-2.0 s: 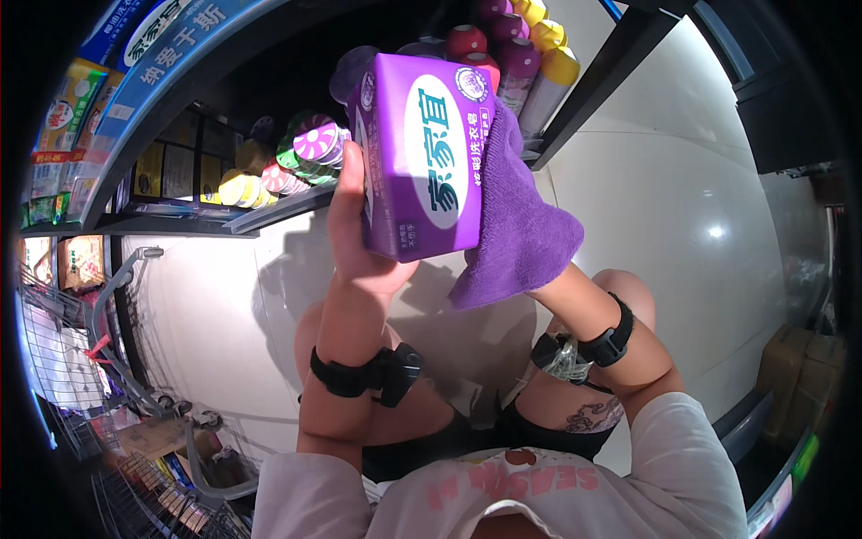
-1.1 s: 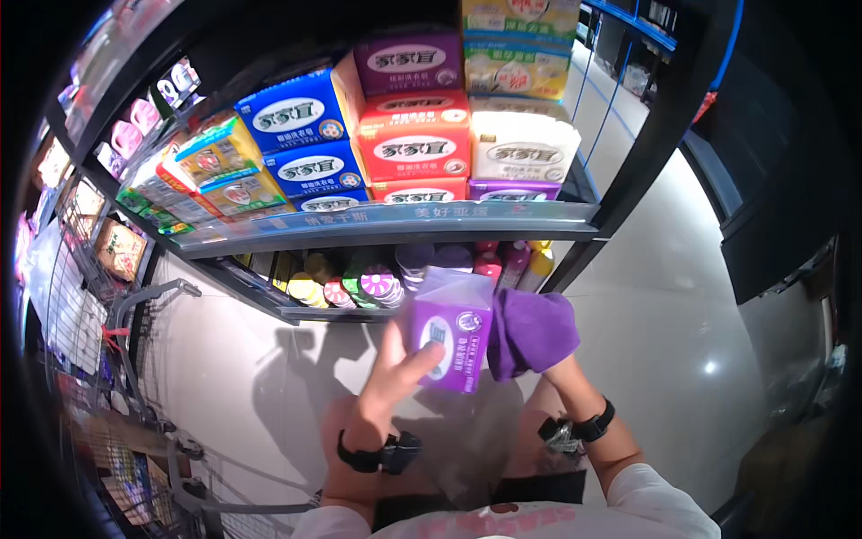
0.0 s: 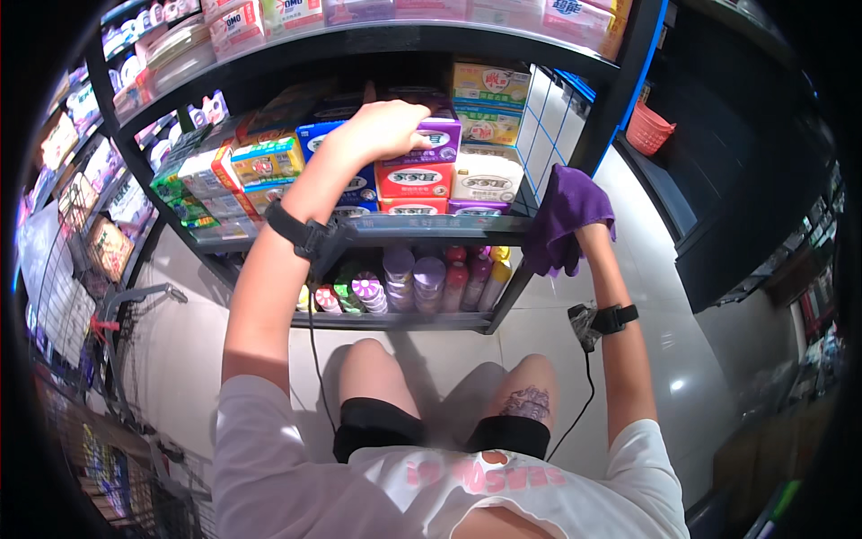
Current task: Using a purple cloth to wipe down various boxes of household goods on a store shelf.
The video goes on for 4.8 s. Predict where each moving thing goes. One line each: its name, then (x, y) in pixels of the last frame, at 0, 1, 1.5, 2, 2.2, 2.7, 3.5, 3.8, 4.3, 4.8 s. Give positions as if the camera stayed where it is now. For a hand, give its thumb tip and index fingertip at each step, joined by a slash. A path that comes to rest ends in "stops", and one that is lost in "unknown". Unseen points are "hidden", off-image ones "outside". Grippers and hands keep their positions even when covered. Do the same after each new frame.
purple cloth: (568, 216) (567, 224) (564, 229) (486, 284) (477, 250) (416, 333) (422, 332) (429, 335) (416, 340) (395, 349)
blue soap pack: (326, 139) (343, 144) (332, 135) (326, 288) (322, 271) (348, 323) (356, 332) (381, 352) (377, 333) (355, 339)
left hand: (430, 136)/(421, 118) (351, 160)/(332, 133) (341, 156)/(319, 105) (384, 323)/(286, 248) (369, 308)/(311, 228) (336, 339)/(322, 282) (345, 337)/(329, 293) (359, 356)/(354, 316) (389, 343)/(351, 293) (323, 335)/(336, 309)
right hand: (561, 191)/(564, 171) (560, 195)/(561, 182) (556, 202)/(557, 191) (510, 283)/(498, 263) (446, 280)/(456, 239) (376, 322)/(376, 281) (392, 326)/(397, 290) (418, 334)/(412, 313) (413, 310)/(396, 297) (396, 326)/(388, 306)

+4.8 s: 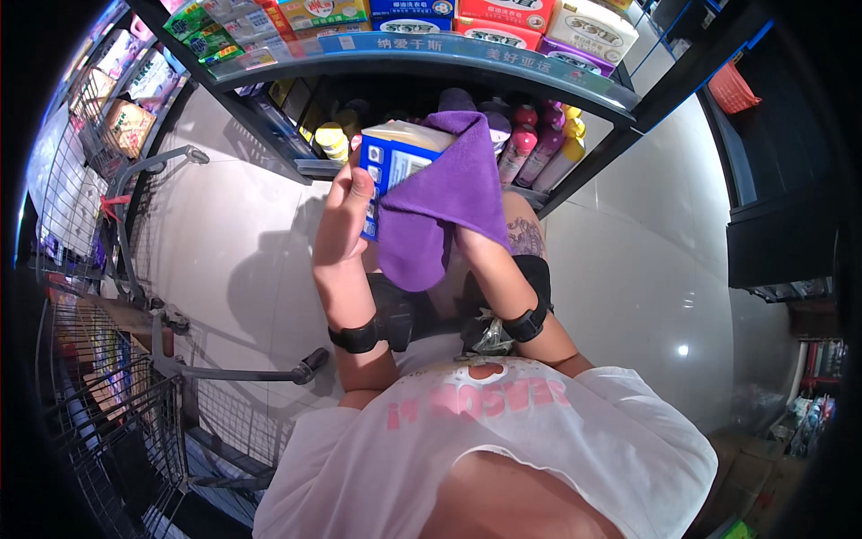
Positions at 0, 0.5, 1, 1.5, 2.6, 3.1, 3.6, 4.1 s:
purple cloth: (444, 199) (474, 196) (503, 198) (540, 198) (498, 197) (501, 199) (530, 196) (523, 199)
blue soap pack: (397, 172) (410, 166) (476, 153) (491, 179) (418, 170) (443, 172) (464, 172) (444, 182)
left hand: (355, 160)/(378, 138) (349, 155)/(380, 117) (474, 151)/(453, 113) (475, 172)/(472, 117) (352, 136)/(387, 98) (390, 138)/(399, 106) (467, 202)/(438, 130) (466, 220)/(422, 127)
right hand: (453, 169)/(446, 147) (428, 164)/(438, 127) (478, 156)/(487, 124) (484, 174)/(500, 137) (462, 195)/(476, 158) (452, 199)/(464, 159) (462, 186)/(506, 131) (465, 196)/(500, 142)

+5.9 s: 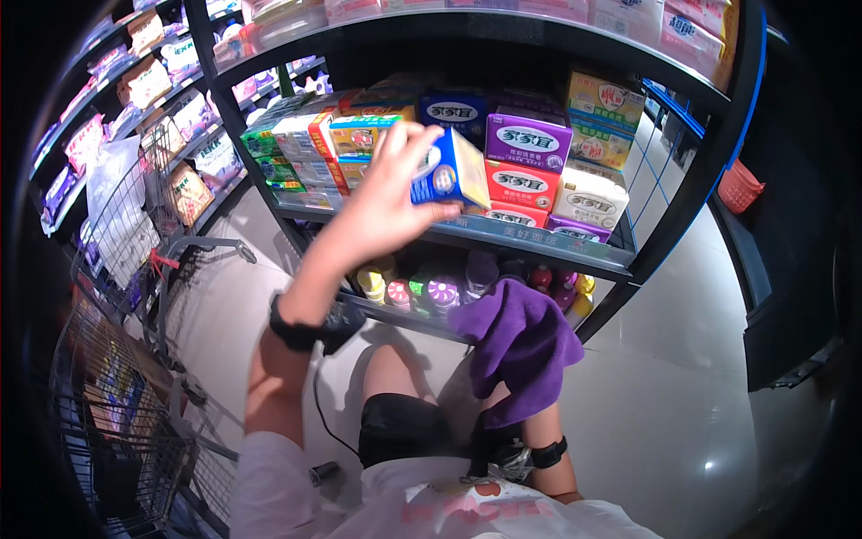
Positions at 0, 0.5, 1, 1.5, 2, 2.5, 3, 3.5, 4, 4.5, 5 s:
purple cloth: (519, 344) (514, 349) (493, 358) (489, 355) (485, 356) (473, 356) (470, 360) (469, 329) (498, 340) (479, 342) (464, 344)
blue soap pack: (444, 170) (443, 119) (454, 128) (449, 133) stops
yellow soap pack: (366, 133) (366, 133) (366, 133) (366, 133) (366, 133) (369, 144) (308, 126) (412, 305) (447, 335) (428, 332) (394, 317)
left hand: (451, 205)/(441, 130) (448, 126)/(458, 79) (466, 132)/(474, 91) (469, 128)/(465, 90) (379, 161)/(386, 106) (375, 161)/(387, 102) (377, 141)/(320, 84) (413, 299)/(402, 275) (451, 330)/(433, 300) (438, 330)/(420, 304) (429, 363)/(369, 290)
right hand: (502, 325)/(516, 294) (493, 330)/(503, 298) (461, 349)/(464, 321) (470, 345)/(478, 316) (471, 333)/(474, 309) (452, 335)/(449, 318) (443, 338)/(445, 336) (436, 327)/(444, 292) (465, 331)/(470, 297) (460, 322)/(461, 290) (439, 336)/(439, 305)

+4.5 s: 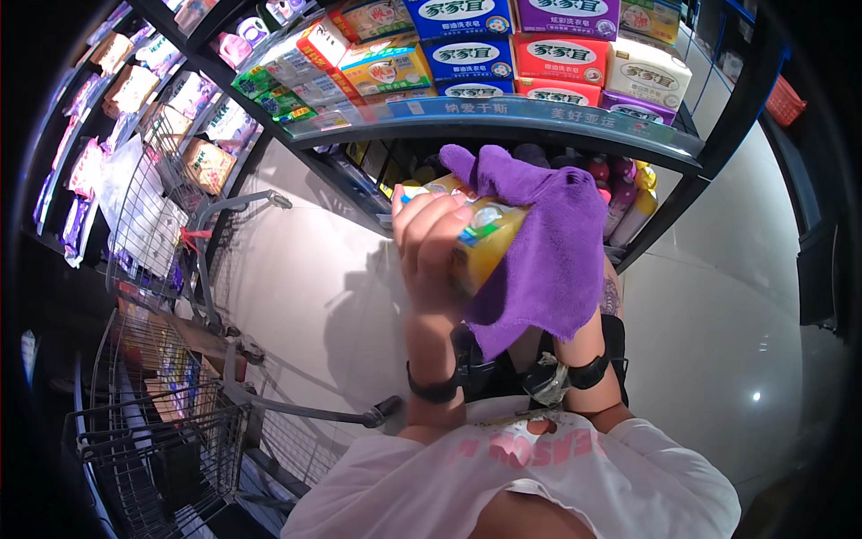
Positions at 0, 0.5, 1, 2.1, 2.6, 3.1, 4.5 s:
purple cloth: (541, 245) (523, 249) (525, 259) (557, 290) (556, 292) (568, 277) (551, 259)
yellow soap pack: (474, 232) (430, 220) (439, 201) (468, 234) (458, 239) stops
left hand: (490, 233)/(463, 202) (483, 276)/(402, 199) (500, 251)/(414, 190) (514, 269)/(430, 180) (516, 270)/(431, 187) (526, 271)/(430, 196) (388, 237)/(427, 195)
right hand: (516, 221)/(512, 184) (492, 242)/(488, 205) (525, 257)/(524, 228) (555, 251)/(545, 235) (535, 261)/(532, 237) (525, 265)/(528, 236) (522, 268)/(529, 236)

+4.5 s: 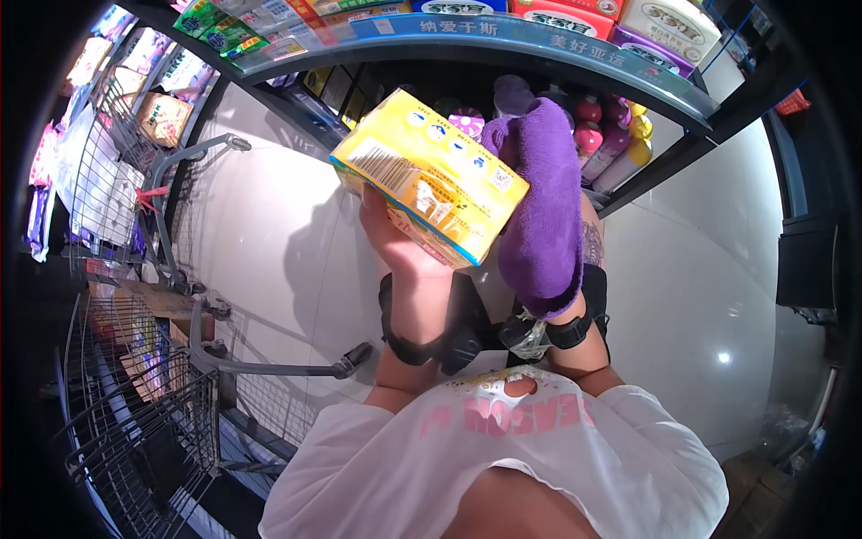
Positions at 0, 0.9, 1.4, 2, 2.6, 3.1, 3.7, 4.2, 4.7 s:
purple cloth: (541, 205) (505, 181) (514, 188) (521, 181) (528, 174) (516, 176) (506, 179) (479, 186) (495, 193)
yellow soap pack: (428, 178) (400, 180) (409, 181) (406, 185) (387, 182) (383, 184) (381, 183) (356, 179) (368, 179)
left hand: (345, 177)/(394, 124) (326, 187)/(376, 135) (330, 187)/(378, 134) (325, 196)/(366, 141) (325, 199)/(349, 142) (315, 202)/(347, 143) (334, 195)/(345, 148) (292, 210)/(319, 147) (303, 198)/(334, 140)
right hand: (507, 213)/(516, 176) (463, 207)/(464, 149) (469, 198)/(474, 146) unknown

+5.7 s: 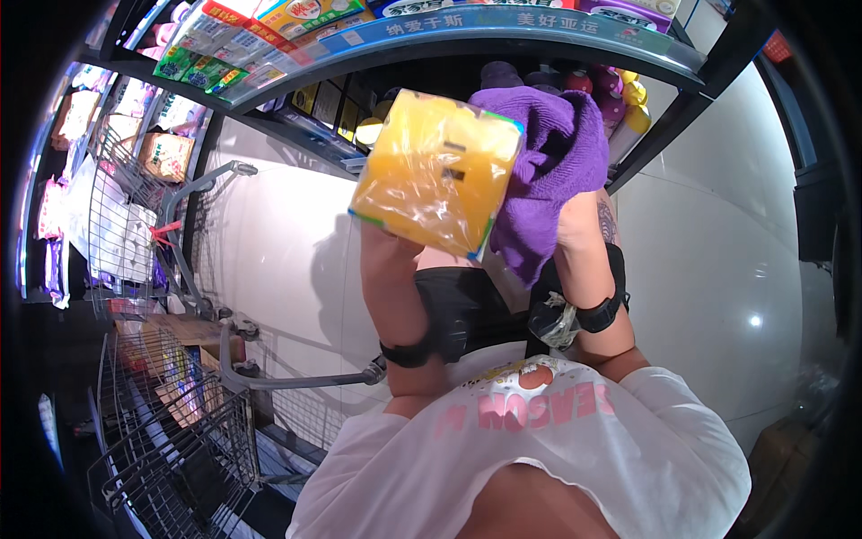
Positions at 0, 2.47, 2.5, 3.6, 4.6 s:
purple cloth: (550, 164) (545, 162) (546, 163) (553, 163) (514, 161)
yellow soap pack: (438, 175) (394, 153) (392, 153) (429, 146) (406, 141)
left hand: (423, 211)/(408, 149) (338, 188)/(388, 136) (341, 187)/(393, 134) (371, 179)/(443, 140) (423, 182)/(439, 144)
right hand: (492, 178)/(515, 120) (488, 195)/(493, 153) (487, 195)/(493, 152) (515, 163)/(510, 128) (473, 186)/(472, 142)

